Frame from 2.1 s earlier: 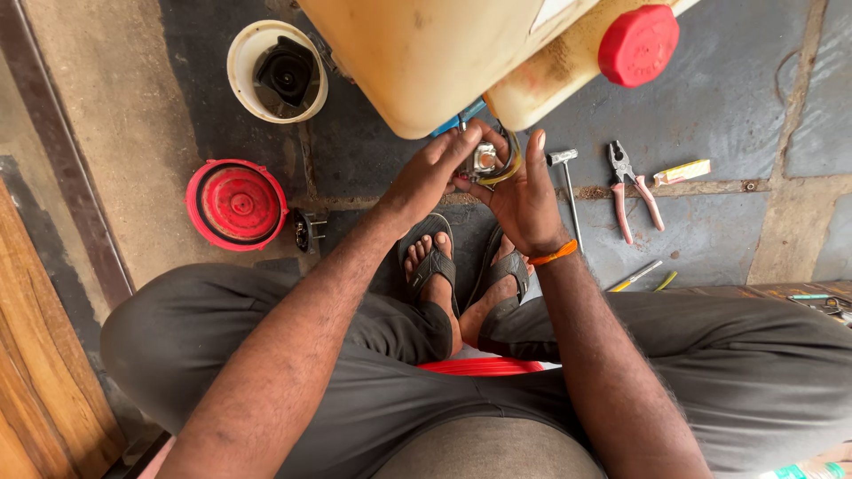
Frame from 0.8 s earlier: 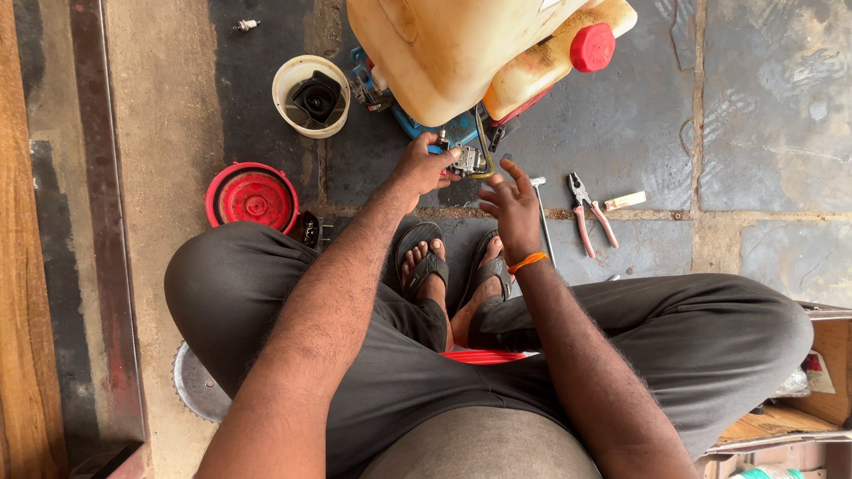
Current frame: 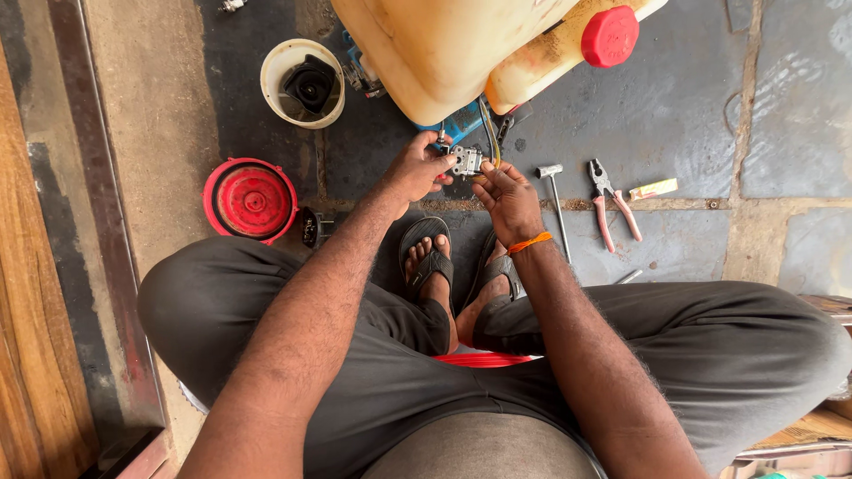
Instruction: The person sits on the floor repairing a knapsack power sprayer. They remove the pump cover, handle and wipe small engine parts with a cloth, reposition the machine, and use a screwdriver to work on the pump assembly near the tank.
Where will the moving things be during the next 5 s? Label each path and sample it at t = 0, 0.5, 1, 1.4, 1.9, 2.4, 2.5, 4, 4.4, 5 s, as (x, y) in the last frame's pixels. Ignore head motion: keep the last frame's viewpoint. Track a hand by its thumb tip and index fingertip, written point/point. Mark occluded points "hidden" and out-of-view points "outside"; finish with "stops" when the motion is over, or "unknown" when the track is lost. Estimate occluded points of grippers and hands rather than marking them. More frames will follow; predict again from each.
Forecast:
small metal carburetor with fuel lines: (462, 160) (468, 134) (473, 137) (460, 121) (444, 146) (443, 169) (443, 168) (491, 147) stops
black plastic cover plate with metal bracket: (309, 228) (309, 228) hidden hidden hidden hidden hidden hidden (301, 227) (282, 188)
left hand: (452, 158)/(448, 145) (458, 132)/(456, 118) (473, 127)/(458, 123) (446, 102)/(448, 118) (430, 125)/(452, 141) (416, 147)/(435, 153) (415, 147)/(435, 152) (303, 186)/(294, 192) (322, 235)/(293, 230) (277, 208)/(263, 192)
right hand: (491, 164)/(487, 163) (494, 134)/(494, 134) (494, 143)/(518, 119) (439, 141)/(470, 120) (451, 153)/(442, 151) (532, 289)/(540, 246) (550, 298)/(561, 254) unknown

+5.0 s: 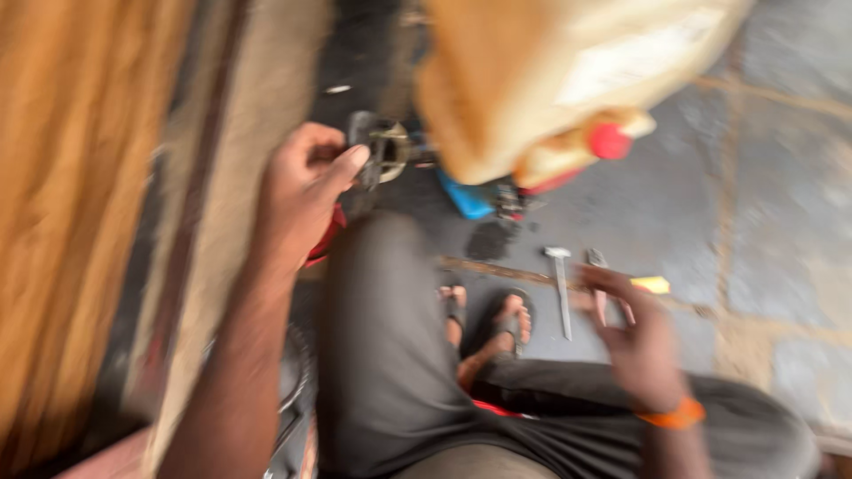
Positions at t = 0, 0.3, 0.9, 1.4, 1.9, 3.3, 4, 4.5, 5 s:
black plastic cover plate with metal bracket: (365, 149) (551, 273) (502, 276) (582, 335) (619, 322) (529, 222) (533, 229) (456, 232) (521, 238)
orange and navy blue rag: hidden hidden hidden hidden hidden (536, 268) (523, 285) (497, 278) (544, 295)
left hand: (359, 158)/(350, 152) (516, 268)/(511, 263) (474, 225)/(451, 220) (596, 303)/(586, 305) (612, 284)/(627, 286) (511, 205)/(537, 196) (506, 219)/(526, 206) (433, 199)/(469, 209) (490, 211)/(516, 216)
right hand: (583, 305)/(585, 271) (539, 343)/(587, 301) (603, 345)/(598, 318) outside (806, 441)/(815, 418) (517, 287)/(522, 248) (501, 305)/(510, 253) (486, 303)/(502, 259) (552, 302)/(549, 262)

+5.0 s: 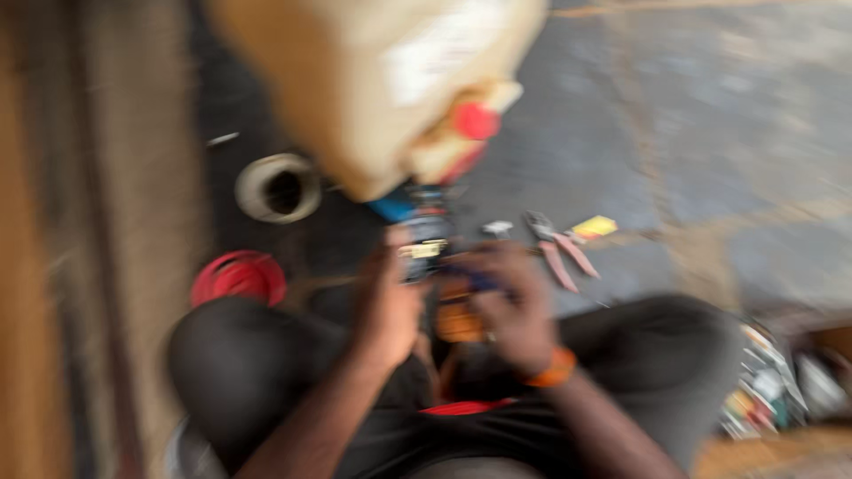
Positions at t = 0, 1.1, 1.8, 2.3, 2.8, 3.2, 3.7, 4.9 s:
black plastic cover plate with metal bracket: (425, 250) (406, 244) (432, 240) (425, 257) (420, 258) (420, 235) (410, 228) (430, 269)
orange and navy blue rag: (466, 295) (432, 285) (426, 287) (428, 299) (430, 293) (440, 281) (448, 283) (431, 308)
left hand: (383, 237)/(416, 229) (385, 232)/(412, 212) (409, 237)/(435, 219) (404, 232)/(425, 254) (399, 230)/(422, 260) (396, 225)/(426, 216) (402, 236)/(413, 212) (401, 228)/(427, 243)
right hand: (476, 298)/(459, 262) (448, 307)/(440, 267) (428, 298)/(422, 243) (437, 294)/(417, 257) (432, 311)/(420, 269) (430, 298)/(424, 251) (438, 299)/(436, 256) (434, 336)/(413, 292)

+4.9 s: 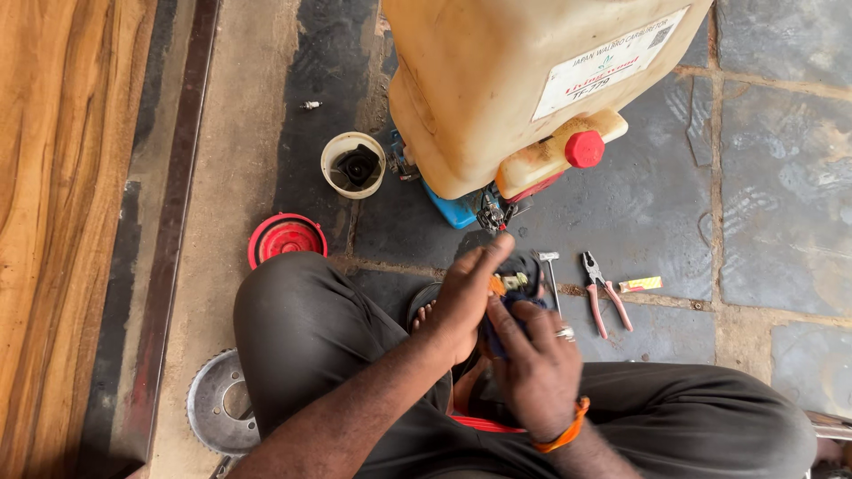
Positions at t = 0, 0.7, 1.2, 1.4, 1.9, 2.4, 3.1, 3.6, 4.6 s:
black plastic cover plate with metal bracket: (516, 281) (514, 261) (520, 260) (502, 247) (506, 263) (522, 267) (519, 265) (517, 259) (512, 274)
orange and navy blue rag: (503, 317) (504, 316) (512, 310) (493, 302) (501, 317) (506, 331) (514, 325) (504, 319) (535, 324)
left hand: (501, 235)/(517, 256) (491, 241)/(522, 238) (504, 257)/(523, 248) (481, 243)/(500, 232) (476, 245)/(513, 248) (503, 261)/(527, 245) (493, 261)/(518, 277) (488, 257)/(512, 280) (483, 251)/(508, 265)
right hand: (496, 344)/(493, 297) (503, 327)/(507, 282) (509, 313)/(518, 279) (491, 321)/(498, 275) (505, 333)/(509, 293) (499, 340)/(505, 287) (502, 328)/(515, 296) (497, 336)/(512, 285) (534, 305)/(546, 295)

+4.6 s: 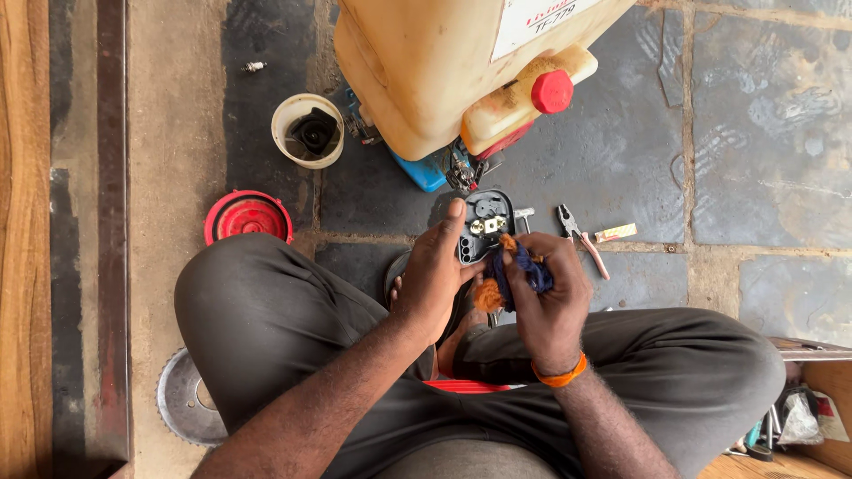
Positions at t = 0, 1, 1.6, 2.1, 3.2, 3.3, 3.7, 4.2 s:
black plastic cover plate with metal bracket: (486, 226) (484, 225) (489, 226) (481, 219) (501, 260) (500, 261) (491, 265) (496, 259)
orange and navy blue rag: (513, 277) (494, 281) (504, 280) (484, 285) (525, 273) (524, 274) (516, 273) (521, 268)
left hand: (453, 204)/(481, 218) (456, 215)/(487, 228) (466, 215)/(492, 217) (454, 207)/(485, 215) (495, 237)/(496, 274) (493, 238)/(493, 271) (488, 235)/(496, 260) (491, 231)/(487, 247)
right hand: (510, 256)/(522, 245) (487, 272)/(496, 237) (487, 281)/(495, 241) (497, 276)/(504, 214) (517, 256)/(523, 242) (514, 258)/(516, 240) (506, 270)/(516, 240) (530, 259)/(544, 235)

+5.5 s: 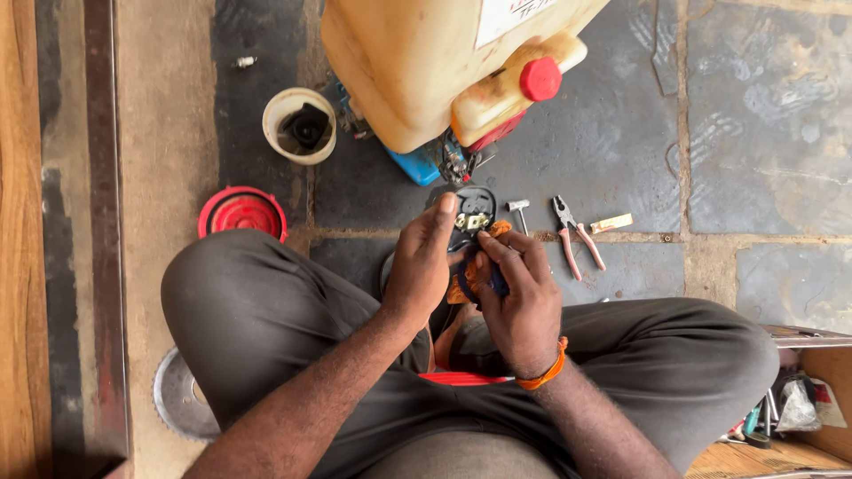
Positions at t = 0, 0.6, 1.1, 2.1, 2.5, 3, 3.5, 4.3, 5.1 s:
black plastic cover plate with metal bracket: (469, 218) (452, 211) (464, 231) (437, 258) (430, 257) (436, 274) (428, 257) (459, 256) (448, 247)
orange and navy blue rag: (485, 270) (507, 283) (496, 271) (464, 280) (461, 311) (460, 284) (454, 270) (489, 270) (551, 331)
left hand: (446, 204)/(474, 221) (422, 199)/(444, 190) (440, 201)/(473, 205) (435, 235)/(480, 215) (419, 227)/(471, 197) (441, 247)/(473, 228) (439, 249)/(454, 214) (467, 256)/(490, 224) (458, 233)/(476, 209)
right hand: (482, 274)/(485, 235) (517, 236)/(505, 241) (473, 274)/(498, 254) (455, 304)/(460, 270) (474, 310)/(472, 310) (454, 303)/(455, 280) (450, 289)/(449, 268) (484, 257)/(493, 240) (559, 287)/(549, 303)

